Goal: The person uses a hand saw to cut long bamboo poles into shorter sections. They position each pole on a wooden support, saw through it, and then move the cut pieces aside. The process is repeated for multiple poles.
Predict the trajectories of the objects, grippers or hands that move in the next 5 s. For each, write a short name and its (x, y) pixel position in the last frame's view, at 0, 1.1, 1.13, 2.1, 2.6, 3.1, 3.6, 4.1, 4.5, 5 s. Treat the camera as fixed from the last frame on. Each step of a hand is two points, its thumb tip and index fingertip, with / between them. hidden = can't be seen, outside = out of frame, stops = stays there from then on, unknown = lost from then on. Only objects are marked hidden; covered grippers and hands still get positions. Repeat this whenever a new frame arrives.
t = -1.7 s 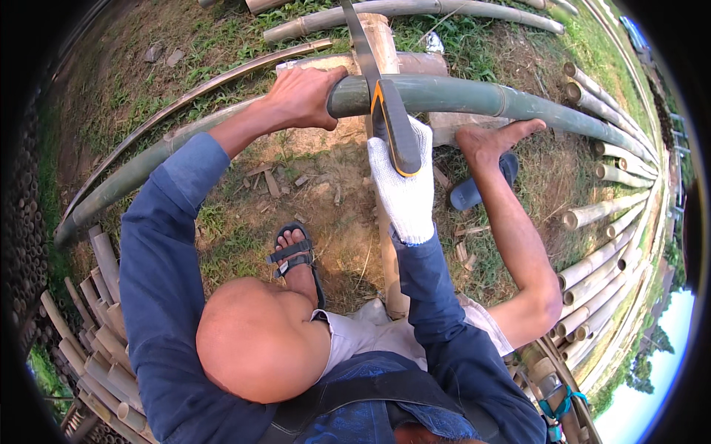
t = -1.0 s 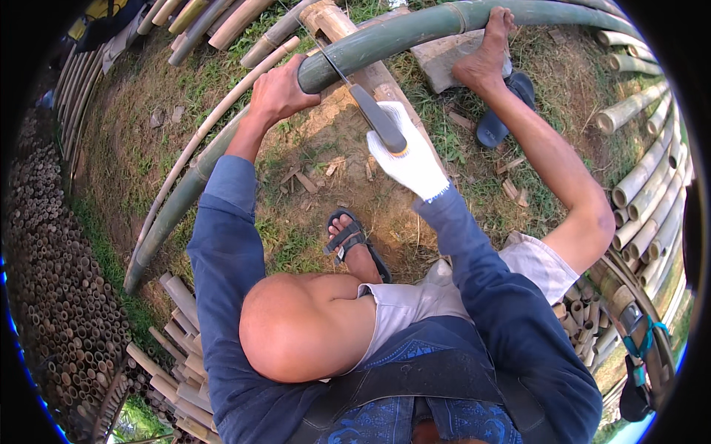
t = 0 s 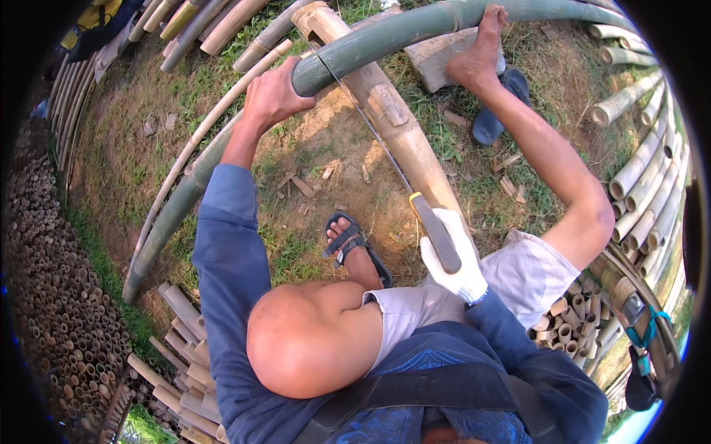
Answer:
hand saw with yellow and black handle: (394, 166) (293, 241) (293, 241) (293, 241) (293, 241) (293, 241) (293, 241) (293, 241) (351, 139) (478, 62)
shorter green bamboo section: (183, 200) (230, 239) (250, 242) (186, 342) (234, 434) outside outside hidden hidden hidden
long green bamboo pole: (458, 16) (458, 16) (458, 16) (458, 16) (458, 16) (458, 16) (458, 16) (508, 20) (507, 11) (507, 11)
left hand: (310, 100)/(298, 61) (263, 215)/(229, 215) (236, 239)/(213, 249) (190, 379)/(179, 352) outside outside (219, 286)/(202, 267) (362, 92)/(320, 55) (315, 120)/(317, 121) (393, 47)/(378, 25)
right hand: (419, 237)/(425, 205) (390, 168)/(388, 156) (395, 168)/(391, 155) (432, 37)/(415, 36) (98, 312)/(95, 287) (127, 333)/(106, 301) (504, 25)/outside (473, 184)/(463, 167) (392, 173)/(386, 152) (450, 131)/(443, 97)

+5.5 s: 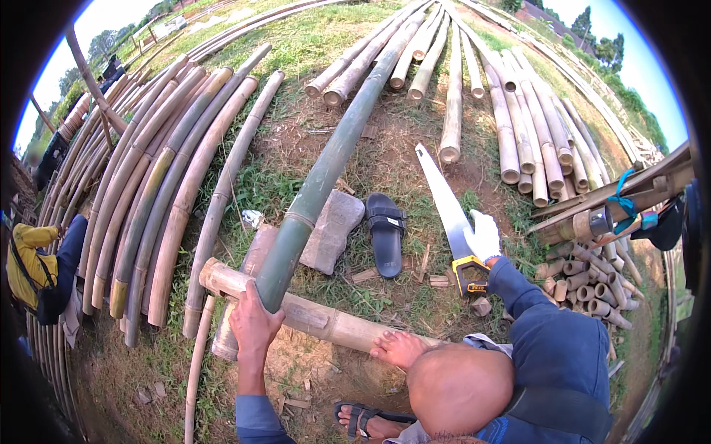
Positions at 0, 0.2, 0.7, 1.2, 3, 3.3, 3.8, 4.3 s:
long green bamboo pole: (337, 153) (320, 170) (299, 205) (298, 233) (269, 343) (274, 348) (263, 373) (261, 372)
thin pale bamboo pole: (194, 372) (194, 372) (194, 372) (194, 372) (194, 372) (183, 443) (190, 439) (188, 433)
left hand: (279, 313)/(249, 284) (258, 351)/(226, 317) outside/(195, 424) (278, 368)/(234, 321) outside (200, 409)/(185, 394) (210, 397)/(192, 385) (198, 384)/(192, 380)
right hand: (461, 232)/(469, 214) (399, 222)/(394, 219) (324, 150)/(307, 161) (256, 328)/(244, 325) (317, 271)/(276, 278) (312, 261)/(271, 269) (285, 292)/(257, 288) (286, 311)/(255, 308)

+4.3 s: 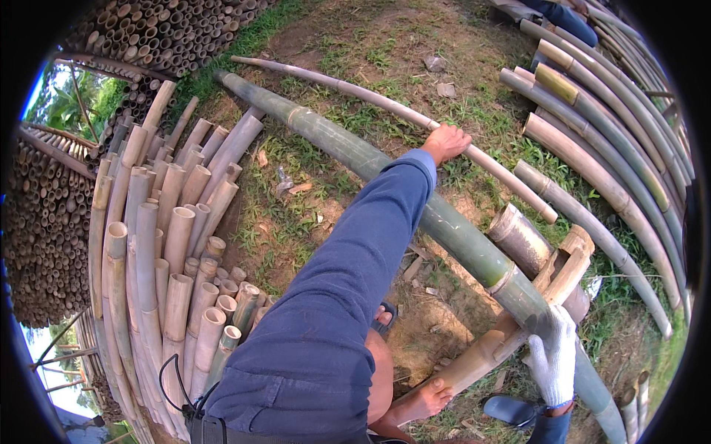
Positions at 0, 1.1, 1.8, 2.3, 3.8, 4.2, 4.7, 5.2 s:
hand saw with yellow and black handle: outside outside outside outside (480, 390) (509, 373) (517, 360) (469, 386)
long green bamboo pole: (467, 244) (535, 303) stops
thin pale bamboo pole: (417, 118) (350, 155) (397, 189) (439, 285) (385, 219) (403, 220) (408, 228) (414, 238)
left hand: (458, 145)/(463, 138) (383, 169)/(411, 158) (475, 255)/(495, 230) (468, 263)/(507, 223) (475, 266)/(507, 227) (477, 270)/(509, 226) (476, 270)/(508, 228) (471, 264)/(501, 222)
right hand: (535, 342)/(553, 310) (485, 275)/(493, 227) (523, 366)/(551, 354) outside (446, 362)/(469, 361) (450, 370)/(491, 371) (478, 332)/(517, 327) (423, 374)/(463, 370)

